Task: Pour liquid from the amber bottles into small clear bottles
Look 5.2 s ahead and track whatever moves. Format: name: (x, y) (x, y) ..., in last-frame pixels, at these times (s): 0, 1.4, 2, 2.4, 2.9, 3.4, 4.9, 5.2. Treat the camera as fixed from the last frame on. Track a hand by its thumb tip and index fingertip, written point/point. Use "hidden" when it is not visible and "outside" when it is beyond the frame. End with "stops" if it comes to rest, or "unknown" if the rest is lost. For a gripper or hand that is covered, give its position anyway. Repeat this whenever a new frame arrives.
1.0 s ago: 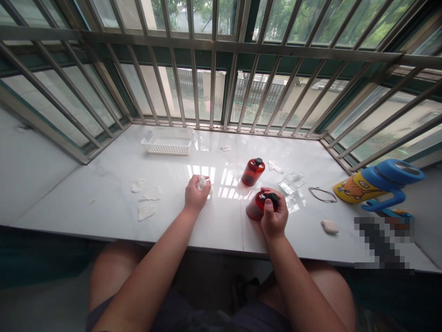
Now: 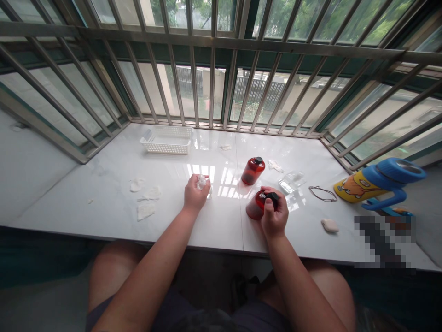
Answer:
white spray pump top: (202, 181) (202, 180) (203, 182) (202, 181) (201, 182) (202, 181) (185, 181) (165, 179)
left hand: (208, 181)/(206, 180) (208, 181)/(207, 180) (209, 182)/(202, 180) (209, 182)/(205, 180) (209, 181)/(203, 179) (209, 181)/(204, 178) (191, 182)/(186, 177) (169, 176)/(167, 176)
right hand: (268, 199)/(266, 195) (266, 198)/(265, 194) (265, 198)/(269, 192) (266, 199)/(268, 191) (270, 199)/(269, 191) (269, 199)/(269, 191) (270, 203)/(275, 191) (272, 204)/(277, 194)

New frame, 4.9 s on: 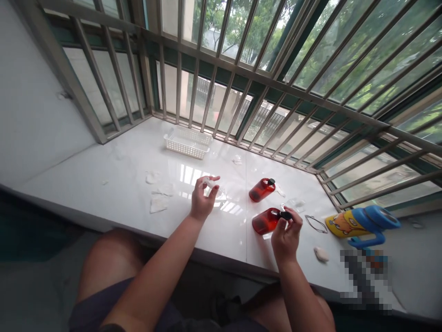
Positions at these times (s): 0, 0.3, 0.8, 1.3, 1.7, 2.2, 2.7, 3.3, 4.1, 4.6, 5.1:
amber bottle: (266, 221) (266, 221) (266, 221) (266, 221) (266, 221) (266, 221) (266, 221) (276, 219) (239, 225) (240, 227) (245, 230)
black bottle cap: (286, 216) (291, 217) (211, 230) (186, 206) stops
clear square bottle: (218, 195) (218, 195) (218, 195) (218, 195) (218, 195) (240, 238) (274, 261) (315, 274) (279, 232) (270, 223) (271, 222)
white spray pump top: (209, 184) (190, 178) (157, 182) (171, 180) stops
left hand: (218, 187)/(212, 180) (197, 176)/(193, 175) (168, 183)/(160, 179) (188, 195)/(187, 191) (224, 204)/(224, 186) (250, 256)/(254, 217) (288, 288)/(286, 227) (301, 233)/(294, 208) (259, 238)/(256, 219) (257, 238)/(249, 215) (259, 241)/(255, 219)
right hand: (283, 221)/(288, 212) (286, 223)/(291, 214) (212, 236)/(214, 228) (189, 210)/(194, 219) (230, 277)/(233, 292) (273, 260)/(252, 249) (296, 258)/(278, 246) (340, 276)/(321, 260) (299, 234)/(292, 228) (280, 226)/(284, 220) (279, 226)/(284, 220)

